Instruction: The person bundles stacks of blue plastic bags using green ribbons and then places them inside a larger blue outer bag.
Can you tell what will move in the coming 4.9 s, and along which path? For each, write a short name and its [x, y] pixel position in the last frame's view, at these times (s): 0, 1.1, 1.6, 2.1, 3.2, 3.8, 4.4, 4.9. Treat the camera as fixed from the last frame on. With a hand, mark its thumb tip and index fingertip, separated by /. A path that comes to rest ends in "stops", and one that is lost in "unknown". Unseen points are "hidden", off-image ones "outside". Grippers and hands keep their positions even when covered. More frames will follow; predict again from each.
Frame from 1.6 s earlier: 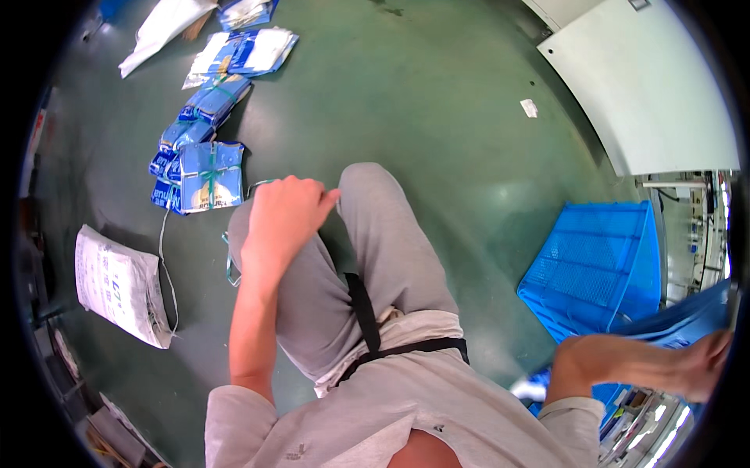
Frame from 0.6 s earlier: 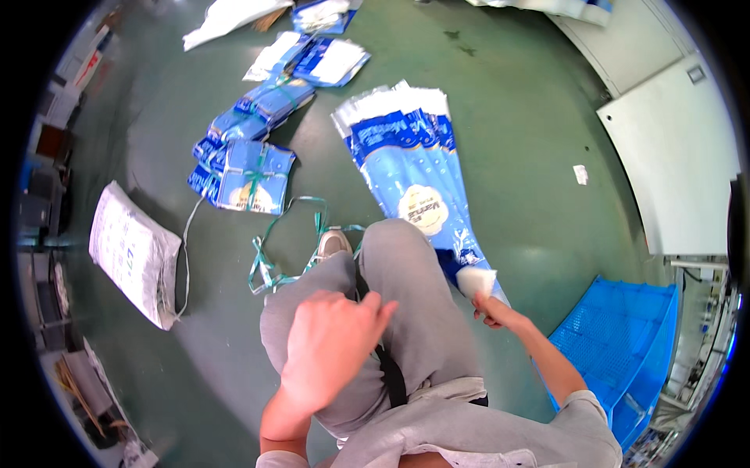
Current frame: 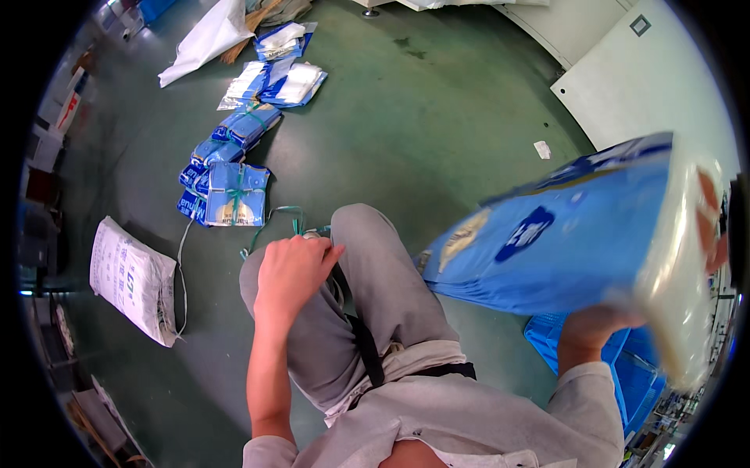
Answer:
long stack of blue plastic bags: [562, 240] [526, 110] [623, 304] [535, 13] [534, 219] [484, 106] [514, 241] [438, 194]
left hand: [342, 248]/[324, 256] [347, 234]/[329, 238] [358, 229]/[341, 231] [355, 280]/[339, 282] [346, 229]/[335, 229] [343, 224]/[331, 225] [363, 205]/[345, 207] [362, 231]/[340, 237]
right hand: [722, 219]/[699, 170] [671, 178]/[657, 158] unknown

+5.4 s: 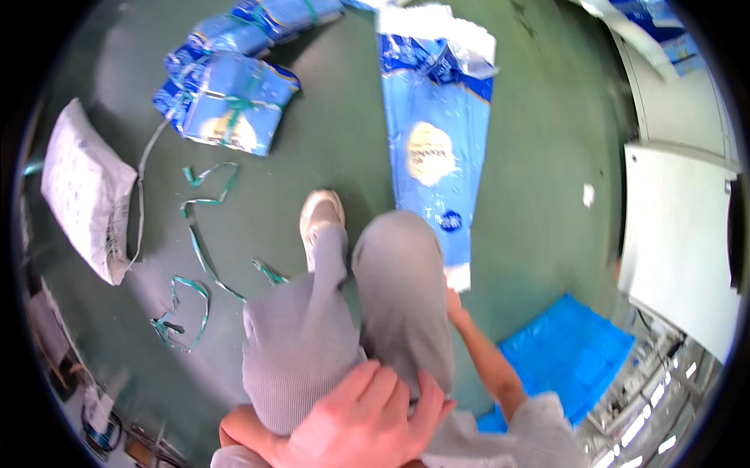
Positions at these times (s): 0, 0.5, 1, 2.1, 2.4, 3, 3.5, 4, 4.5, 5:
long stack of blue plastic bags: [435, 140] [452, 193] outside hidden hidden hidden hidden hidden hidden hidden
left hand: [429, 399]/[410, 386] [389, 331]/[364, 331] [296, 457]/[299, 442] [165, 409]/[178, 399] unknown
right hand: [422, 293]/[427, 275] [512, 377]/[506, 354] unknown

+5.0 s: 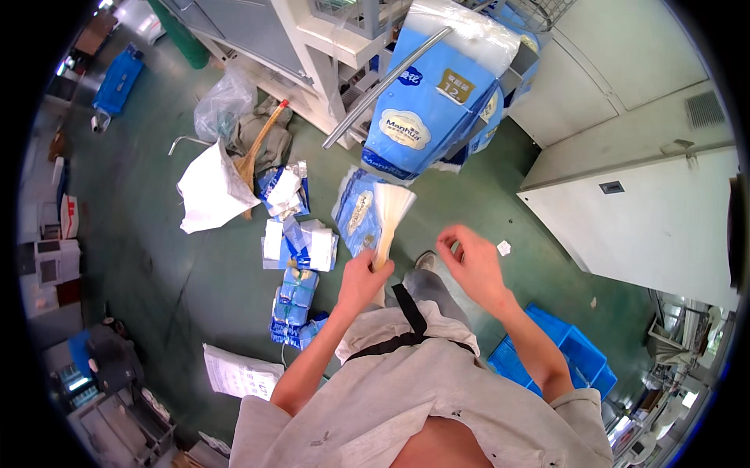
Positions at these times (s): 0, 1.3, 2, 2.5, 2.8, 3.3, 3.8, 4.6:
long stack of blue plastic bags: [373, 216] [398, 235] [313, 257] [284, 243] [316, 195] [333, 158] [339, 161] [346, 128]
left hand: [392, 264]/[377, 268] [420, 280]/[409, 272] [349, 280]/[344, 279] [295, 248]/[291, 254] [316, 204]/[310, 202] [331, 180]/[307, 175] [338, 182]/[309, 181] [410, 137]/[356, 124]
right hand: [441, 254]/[440, 239] [424, 253]/[421, 215] [352, 240]/[330, 251] [280, 208]/[267, 229] [297, 160]/[296, 179] [311, 135]/[300, 157] [317, 137]/[308, 158] [350, 97]/[353, 112]

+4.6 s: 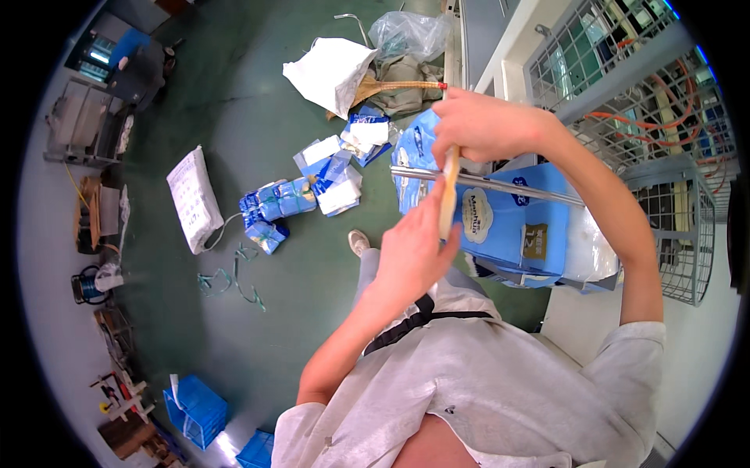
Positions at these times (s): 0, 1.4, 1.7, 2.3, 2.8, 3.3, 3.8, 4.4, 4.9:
long stack of blue plastic bags: [431, 170] [441, 162] [454, 169] [472, 197] [465, 186] [493, 205] [502, 216] [504, 203] [504, 203]
left hand: [458, 230]/[439, 177] [441, 192]/[423, 202] [447, 194]/[437, 203] [505, 187]/[526, 172] [512, 181]/[532, 182] [572, 195]/[585, 193] [574, 181]/[591, 182] [339, 192]/[347, 181] [275, 307]/[272, 306]
right hand: [462, 154]/[451, 165] [459, 202]/[468, 215] [477, 205]/[486, 219] [514, 209]/[524, 218] [510, 215]/[524, 214] [572, 220]/[580, 226] [581, 235]/[584, 249] [402, 316]/[404, 320] [344, 337]/[355, 340]

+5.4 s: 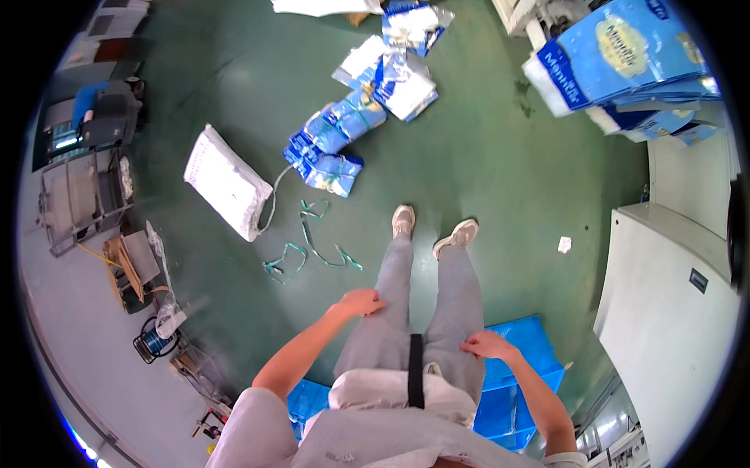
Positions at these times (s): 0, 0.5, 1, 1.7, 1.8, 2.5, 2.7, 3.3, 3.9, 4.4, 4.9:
folded bundle of blue plastic bags: [334, 174] [334, 174] [334, 168] [413, 195] stops
green ribbon: [334, 175] [334, 175] [334, 169] [409, 190] [420, 189] [423, 192] [423, 193] [420, 189] stops
left hand: [384, 301]/[371, 309] [344, 221]/[341, 218] [336, 167]/[331, 174] [402, 198]/[408, 192] [415, 198]/[420, 192] [413, 222]/[410, 208] [411, 221]/[411, 209] [397, 212]/[392, 201] [391, 207]/[384, 195] [418, 198]/[412, 192] [416, 182]/[412, 181]
right hand: [460, 347]/[471, 353] [430, 326]/[434, 327] [435, 213]/[435, 213] [426, 197]/[428, 193] [434, 198]/[436, 195] [432, 219]/[444, 214] [424, 218]/[431, 215] [421, 215]/[420, 212] stops

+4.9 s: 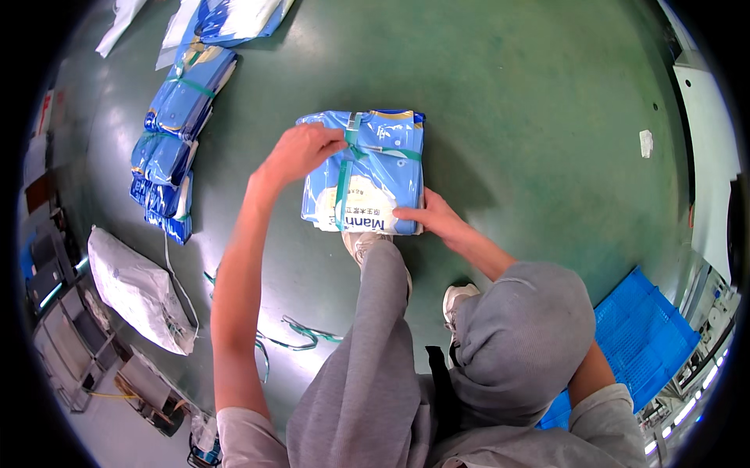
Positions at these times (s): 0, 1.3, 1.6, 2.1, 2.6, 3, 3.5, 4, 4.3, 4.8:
folded bundle of blue plastic bags: [364, 171] [354, 175] [356, 172] [349, 179] [347, 179] [347, 179] [347, 179] [347, 179] [347, 179] [344, 172]
green ribbon: [353, 150] [326, 152] [340, 170] [339, 173] [342, 175] [341, 172] [339, 173] [334, 187] [338, 179] [338, 163]
left hand: [342, 144]/[334, 145] [312, 154]/[308, 153] [330, 178]/[325, 175] [354, 168]/[343, 163] [354, 177]/[335, 145] [352, 180]/[330, 143] [345, 171]/[343, 164] [332, 166]/[336, 168] [244, 199]/[242, 198] [348, 198]/[355, 223]
right hand: [395, 211]/[401, 194] [394, 202]/[403, 187] [390, 177]/[402, 151] [332, 157]/[344, 153] [345, 176]/[364, 163] [346, 171]/[358, 166] [340, 166]/[349, 159] [300, 134]/[313, 130] [399, 161]/[401, 143] [400, 164]/[423, 165]

